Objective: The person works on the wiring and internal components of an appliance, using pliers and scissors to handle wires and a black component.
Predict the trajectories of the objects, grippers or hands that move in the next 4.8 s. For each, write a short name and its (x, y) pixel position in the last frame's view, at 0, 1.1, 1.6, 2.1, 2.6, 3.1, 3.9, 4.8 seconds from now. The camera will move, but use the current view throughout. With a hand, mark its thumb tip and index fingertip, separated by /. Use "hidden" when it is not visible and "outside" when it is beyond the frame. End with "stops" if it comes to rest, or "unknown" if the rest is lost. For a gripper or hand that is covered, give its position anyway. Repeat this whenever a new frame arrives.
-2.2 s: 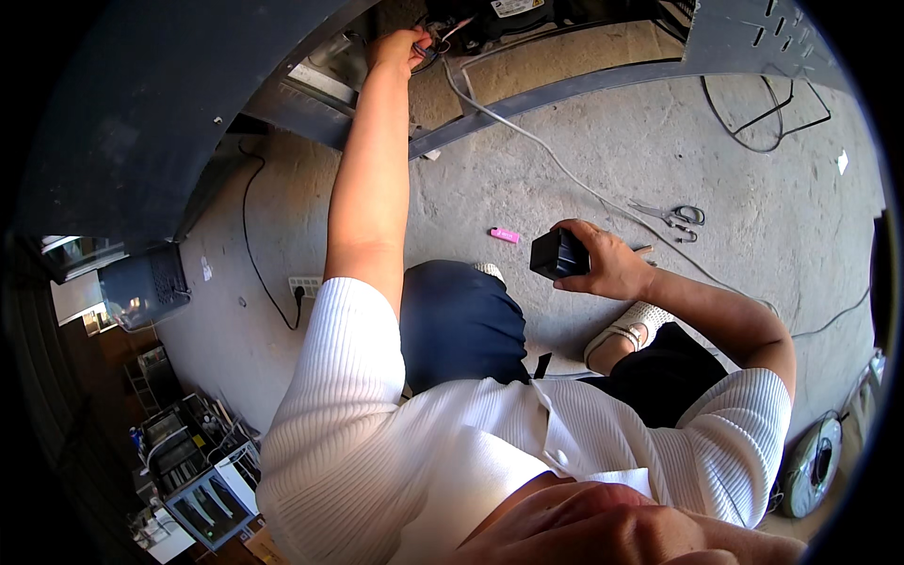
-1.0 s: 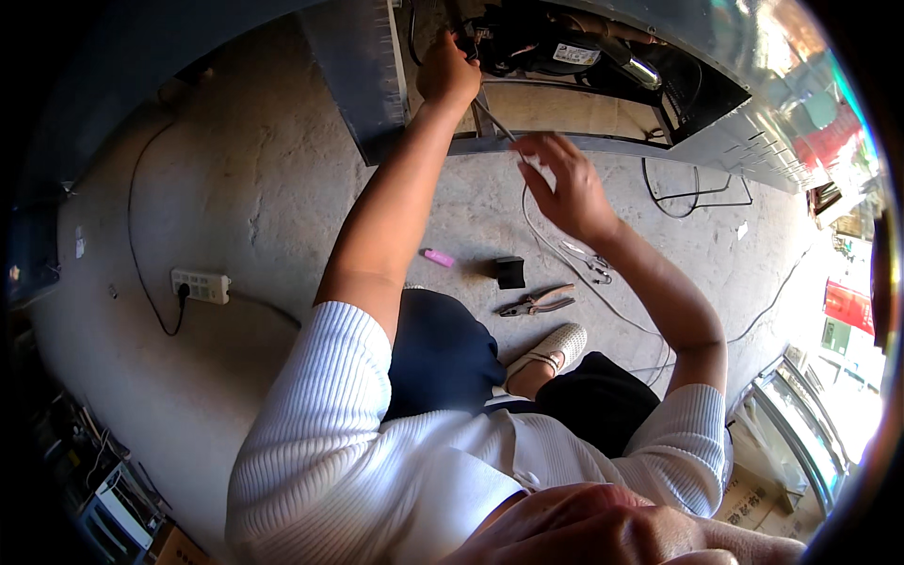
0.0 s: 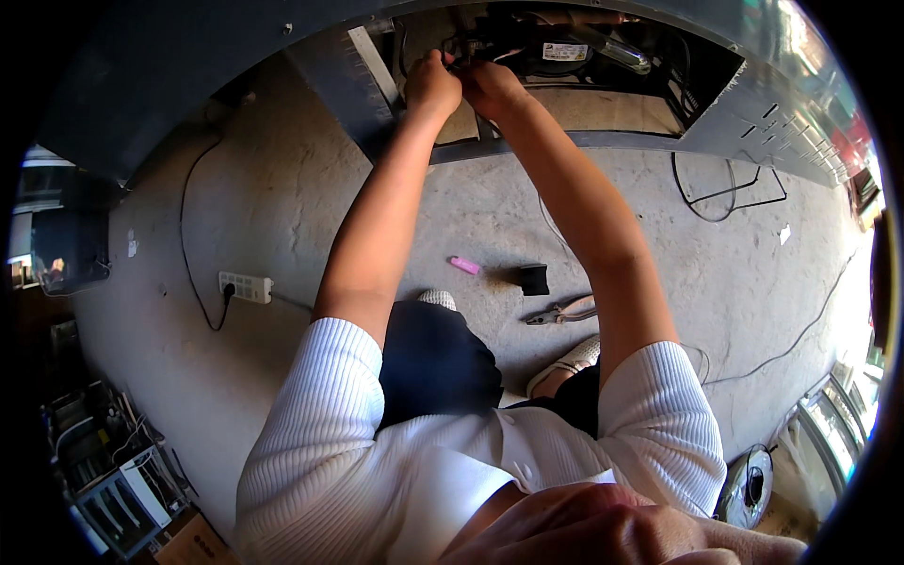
black plastic cover box: (533, 280) (533, 280) (533, 280) (533, 280) (533, 280) (533, 280) (497, 82) hidden
bundle of electrical wires: (456, 59) (487, 53) (476, 48) (479, 48) hidden hidden (478, 54) (479, 51)
left hand: (451, 73)/(450, 62) (463, 53)/(477, 57) (470, 45)/(473, 56) (480, 49)/(477, 51) (470, 51)/(470, 51) (438, 36)/(446, 37) (488, 57)/(475, 55) (485, 51)/(469, 51)
right hand: (461, 66)/(453, 56) (482, 76)/(468, 68) (493, 42)/(469, 31) (482, 48)/(475, 37) (592, 290)/(591, 272) (557, 289)/(542, 255) (512, 115)/(493, 50) unknown

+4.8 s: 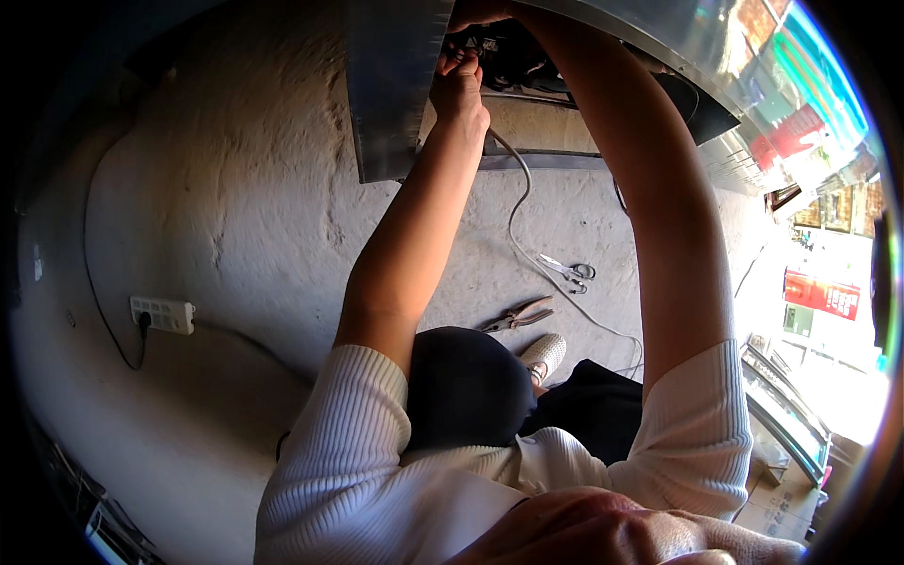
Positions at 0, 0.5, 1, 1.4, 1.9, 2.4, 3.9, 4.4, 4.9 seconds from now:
bundle of electrical wires: (469, 49) (475, 50) (474, 52) (471, 50) (465, 55) (461, 57) (458, 60) (458, 64) (443, 48)
left hand: (476, 51)/(458, 48) (473, 55)/(456, 55) (466, 45)/(453, 49) (486, 46)/(460, 52) (478, 47)/(458, 56) (458, 44)/(456, 56) (443, 57)/(441, 55) (414, 40)/(431, 48) (428, 38)/(419, 37)

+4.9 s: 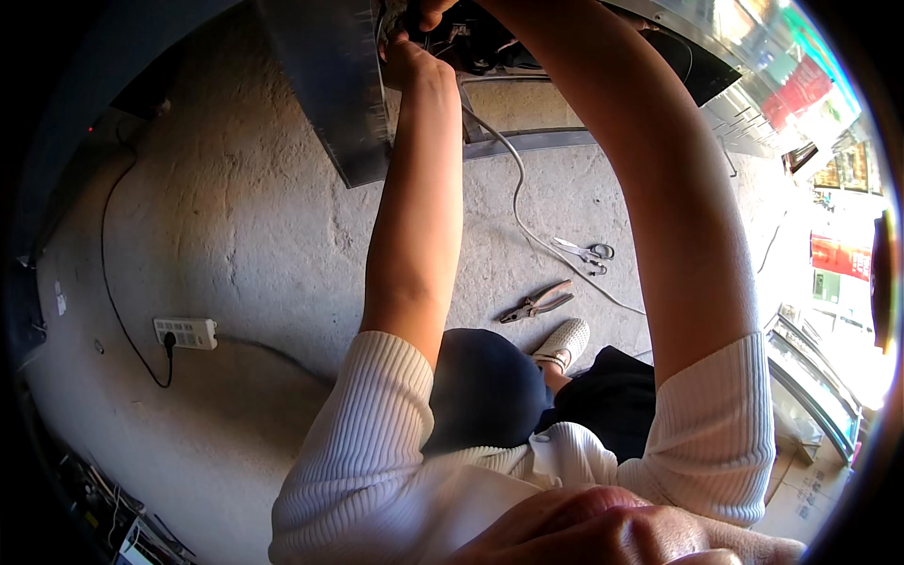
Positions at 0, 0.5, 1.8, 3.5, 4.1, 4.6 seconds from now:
bundle of electrical wires: (417, 41) (426, 45) hidden (451, 45) stops
left hand: (399, 34)/(391, 34) (412, 38)/(407, 39) (440, 22)/(428, 5) outside outside outside/(377, 4)

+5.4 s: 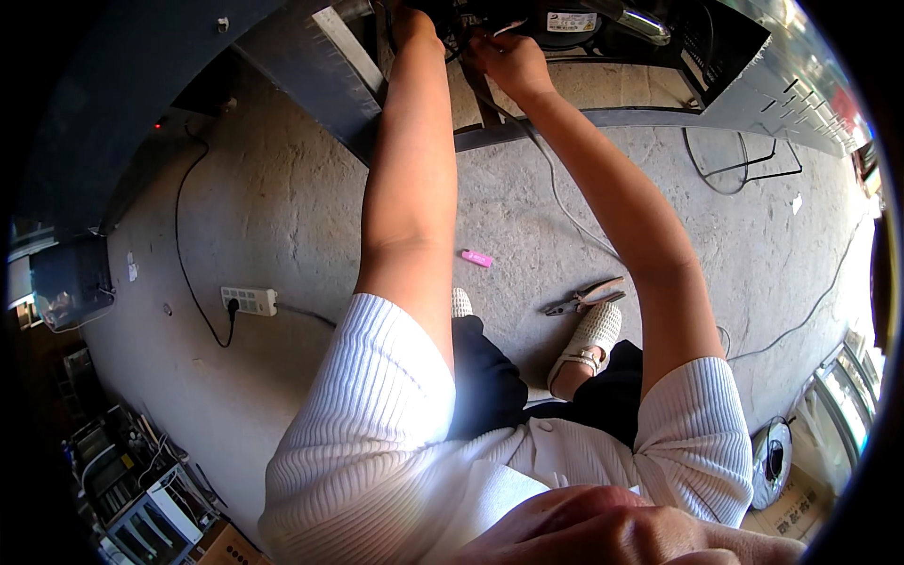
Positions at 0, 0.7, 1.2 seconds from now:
left hand: (396, 2)/(409, 10) outside (389, 15)/(386, 22)

